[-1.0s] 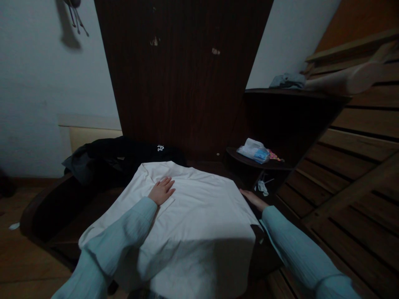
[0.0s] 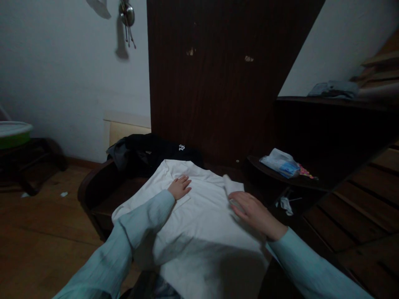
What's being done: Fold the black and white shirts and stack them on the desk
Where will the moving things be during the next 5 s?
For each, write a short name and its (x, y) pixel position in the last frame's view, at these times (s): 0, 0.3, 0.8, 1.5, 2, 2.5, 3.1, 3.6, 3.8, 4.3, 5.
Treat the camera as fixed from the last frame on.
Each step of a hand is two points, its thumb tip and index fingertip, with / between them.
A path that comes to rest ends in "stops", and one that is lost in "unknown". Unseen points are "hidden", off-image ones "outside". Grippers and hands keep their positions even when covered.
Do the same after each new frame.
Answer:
left hand: (190, 189)/(191, 182) (190, 189)/(191, 182) (211, 192)/(209, 191) (205, 190)/(208, 191) (207, 190)/(210, 192) (205, 186)/(207, 186) (202, 187)/(205, 187) (201, 190)/(205, 190) (201, 190)/(205, 190) (201, 190)/(203, 189) (166, 170)/(166, 161)
right hand: (237, 204)/(232, 201) (234, 224)/(233, 211) (238, 236)/(237, 237) (238, 246)/(234, 243) (235, 240)/(230, 240) (232, 238)/(226, 235) (244, 214)/(238, 206) (232, 200)/(234, 191) (227, 194)/(232, 187) (223, 190)/(228, 183) (225, 188)/(227, 183)

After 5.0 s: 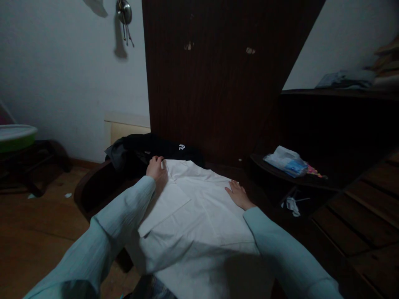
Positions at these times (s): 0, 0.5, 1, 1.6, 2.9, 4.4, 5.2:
left hand: (166, 171)/(166, 161) (165, 169)/(164, 166) (167, 167)/(163, 167) (180, 195)/(181, 185) (202, 193)/(206, 190) (193, 195)/(196, 190) (148, 202)/(148, 193)
right hand: (227, 188)/(229, 183) (236, 187)/(236, 188) (232, 177)/(236, 172) (227, 206)/(229, 194) (267, 233)/(263, 232) (233, 225)/(229, 211) (178, 195)/(176, 193)

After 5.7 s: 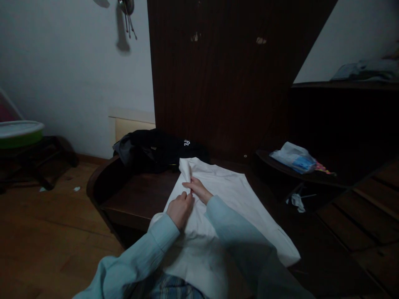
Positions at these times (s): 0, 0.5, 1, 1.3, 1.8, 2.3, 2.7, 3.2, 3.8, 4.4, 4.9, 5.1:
left hand: (187, 203)/(188, 199) (160, 216)/(163, 212) (196, 238)/(202, 233) (200, 263)/(203, 240) (196, 203)/(193, 190) (193, 178)/(190, 182) (193, 180)/(193, 173) (193, 180)/(192, 169) (194, 182)/(194, 181) (196, 184)/(199, 179) (213, 188)/(211, 189) (229, 200)/(234, 196)
right hand: (183, 184)/(183, 182) (186, 176)/(186, 176) (197, 172)/(196, 171) (197, 174)/(197, 174) (197, 172)/(197, 172) (198, 175)/(200, 176) (200, 177)/(197, 175) (198, 178)/(194, 171) (199, 177)/(195, 172) (213, 175)/(210, 170) (249, 190)/(254, 193) (247, 193)/(252, 194)

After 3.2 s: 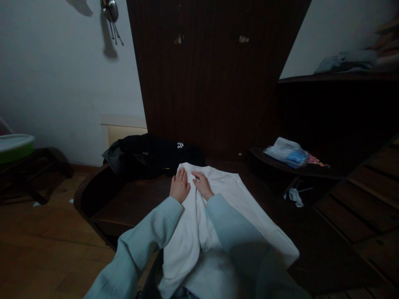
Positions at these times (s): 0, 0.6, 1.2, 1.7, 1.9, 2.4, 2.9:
left hand: (188, 184)/(186, 172) (189, 185)/(189, 184) (191, 187)/(194, 182) (208, 190)/(207, 192) (226, 201)/(231, 197) (215, 188)/(218, 187) (215, 185)/(218, 185)
right hand: (194, 180)/(189, 174) (195, 179)/(190, 174) (208, 176)/(205, 172) (246, 190)/(251, 191) (244, 192)/(248, 193) (224, 199)/(222, 197) (223, 202)/(226, 200)

